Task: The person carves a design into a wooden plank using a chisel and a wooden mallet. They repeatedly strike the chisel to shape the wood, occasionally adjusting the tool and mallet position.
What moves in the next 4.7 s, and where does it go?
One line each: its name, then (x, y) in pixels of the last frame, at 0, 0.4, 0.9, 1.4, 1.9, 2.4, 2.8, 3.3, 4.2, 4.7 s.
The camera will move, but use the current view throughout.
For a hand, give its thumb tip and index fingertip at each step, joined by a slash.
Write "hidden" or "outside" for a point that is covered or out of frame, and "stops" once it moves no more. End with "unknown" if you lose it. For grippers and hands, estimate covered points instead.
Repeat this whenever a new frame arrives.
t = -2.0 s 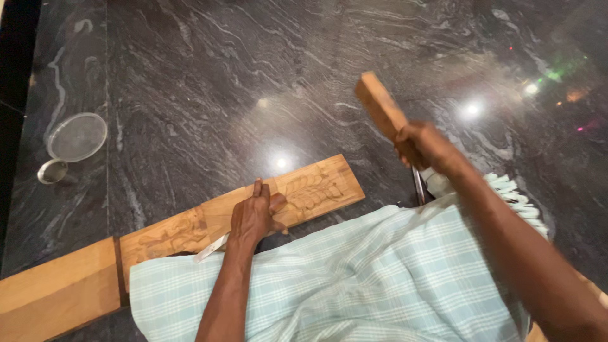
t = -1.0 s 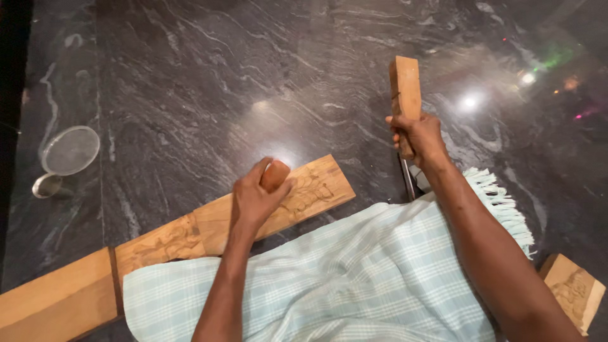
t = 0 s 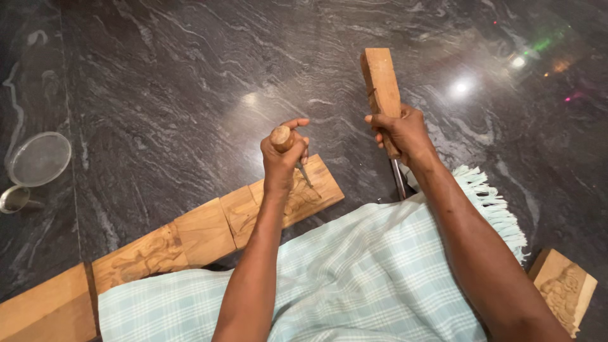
wooden block mallet: (384, 99) (383, 98) (360, 77) (323, 122) (317, 137) (316, 137) (344, 103) (370, 83) (353, 99) (313, 140)
wooden-handled chisel: (293, 155) (295, 155) (299, 158) (302, 159) (296, 166) (294, 166) (270, 158) (296, 154) (295, 161) (291, 168)
left hand: (305, 139)/(307, 122) (309, 142)/(312, 124) (317, 150)/(324, 139) (323, 150)/(320, 151) (317, 153)/(314, 149) (316, 157)/(314, 154) (264, 131)/(263, 134) (315, 137)/(308, 129) (313, 151)/(315, 145) (308, 155)/(304, 151)
right hand: (369, 118)/(376, 115) (369, 119)/(374, 116) (365, 128)/(386, 74) (349, 142)/(342, 101) (350, 138)/(333, 108) (350, 146)/(338, 110) (350, 148)/(362, 90) (364, 135)/(389, 78) (358, 136)/(383, 81) (342, 140)/(330, 114)

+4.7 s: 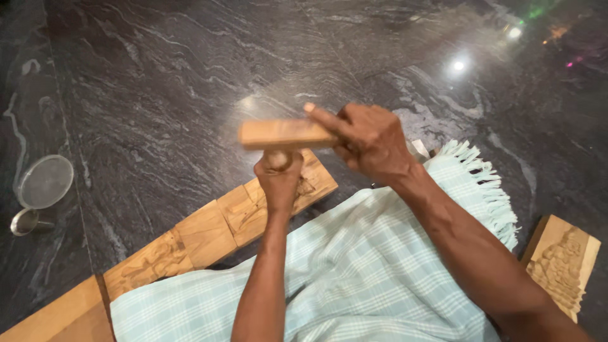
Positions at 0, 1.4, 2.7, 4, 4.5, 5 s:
wooden block mallet: (296, 134) (330, 91) (334, 90) (329, 96) (322, 107) (295, 146)
left hand: (297, 150)/(292, 147) (302, 148)/(301, 132) (289, 140)/(281, 137) (293, 140)/(285, 138) (301, 146)/(292, 142) (303, 151)/(302, 160)
right hand: (326, 132)/(308, 106) (336, 132)/(357, 72) (344, 129)/(359, 70) (340, 133)/(352, 75) (334, 136)/(346, 84) (329, 137)/(305, 116)

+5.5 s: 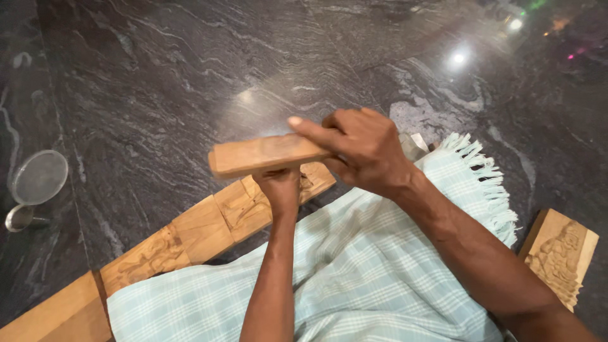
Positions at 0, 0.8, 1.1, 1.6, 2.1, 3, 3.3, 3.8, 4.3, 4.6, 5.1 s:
wooden block mallet: (277, 154) (301, 118) (283, 140) (343, 64) (396, 53) (287, 142) (284, 143) (316, 96) (287, 134) (279, 148) (291, 124)
wooden-handled chisel: (279, 175) (277, 163) (279, 167) (261, 149) (270, 162) (277, 170) (271, 169) (273, 166) (275, 167) (272, 172) (270, 168)
left hand: (298, 150)/(284, 144) (296, 149)/(286, 145) (299, 151)/(293, 156) (263, 127)/(247, 121) (276, 133)/(273, 132) (291, 149)/(286, 148) (279, 150)/(274, 151) (287, 147)/(282, 140) (290, 146)/(288, 155) (290, 151)/(287, 155) (278, 151)/(269, 141)
right hand: (311, 144)/(294, 121) (322, 136)/(330, 91) (312, 149)/(307, 113) (344, 118)/(370, 58) (369, 95)/(388, 69) (322, 139)/(300, 113) (313, 138)/(297, 115) (327, 134)/(344, 74) (311, 144)/(306, 109) (309, 143)/(296, 120) (317, 131)/(313, 100)

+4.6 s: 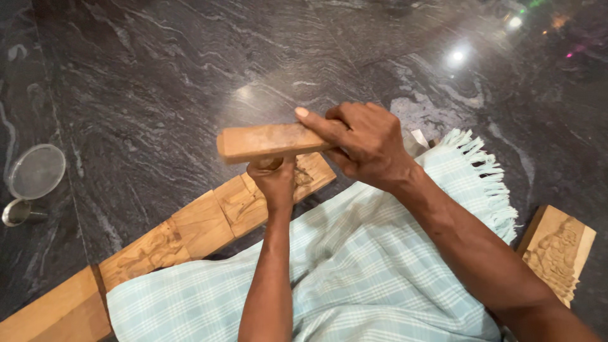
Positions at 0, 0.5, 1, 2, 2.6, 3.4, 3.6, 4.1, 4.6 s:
wooden block mallet: (283, 141) (295, 117) (314, 107) (364, 86) (305, 130) (334, 119) (349, 113) stops
wooden-handled chisel: (273, 166) (271, 161) (280, 159) (276, 159) (294, 160) (272, 159) (268, 156) (281, 150) (285, 148)
left hand: (292, 144)/(289, 149) (279, 145)/(270, 135) (296, 145)/(290, 137) (287, 145)/(283, 133) (314, 146)/(310, 145) (274, 140)/(260, 130) (268, 127)/(263, 116) (289, 120)/(286, 113) (297, 122)/(294, 114)
right hand: (313, 136)/(301, 113) (320, 125)/(318, 93) (333, 123)/(348, 79) (367, 137)/(403, 68) (340, 139)/(326, 105) (342, 151)/(359, 104) (357, 151)/(379, 95) stops

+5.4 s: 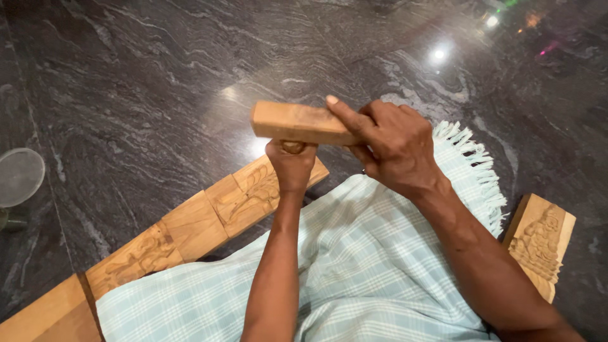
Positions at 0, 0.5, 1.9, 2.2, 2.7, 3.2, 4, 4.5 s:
wooden block mallet: (313, 123) (312, 109) (343, 104) (341, 107) (340, 106) (342, 102) (311, 110) (309, 105)
wooden-handled chisel: (293, 150) (297, 143) (279, 152) (282, 150) (282, 144) (280, 145) (293, 145) (290, 146)
left hand: (316, 133)/(308, 128) (318, 131)/(310, 131) (296, 131)/(289, 123) (298, 129)/(292, 123) (301, 123)/(297, 117) (296, 124)/(293, 117) (312, 132)/(307, 123) (309, 134)/(302, 134)
right hand: (343, 139)/(333, 102) (334, 138)/(335, 90) (352, 147)/(370, 90) (351, 149)/(366, 91) (349, 148)/(366, 90) (350, 147)/(369, 87) (339, 135)/(333, 92) (331, 142)/(337, 87)

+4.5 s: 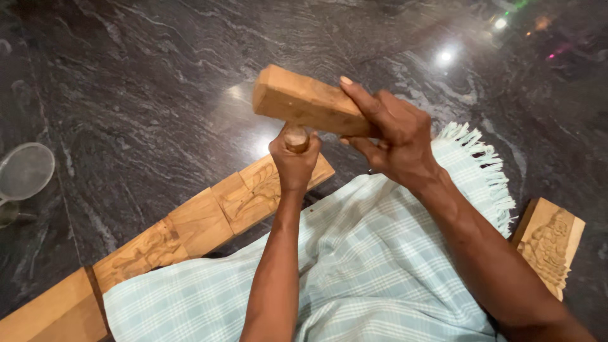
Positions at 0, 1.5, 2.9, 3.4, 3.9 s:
wooden block mallet: (319, 104) (328, 101) (342, 90) (346, 86) (317, 126)
wooden-handled chisel: (296, 144) (288, 147) (270, 144) (282, 146) (299, 150)
left hand: (316, 134)/(309, 133) (306, 131)/(299, 132) (282, 121)/(280, 113) (299, 126)/(295, 121) (320, 135)/(314, 127)
right hand: (339, 141)/(348, 86) (340, 139)/(362, 83) (353, 132)/(372, 76) (355, 130)/(379, 73) (345, 140)/(337, 105)

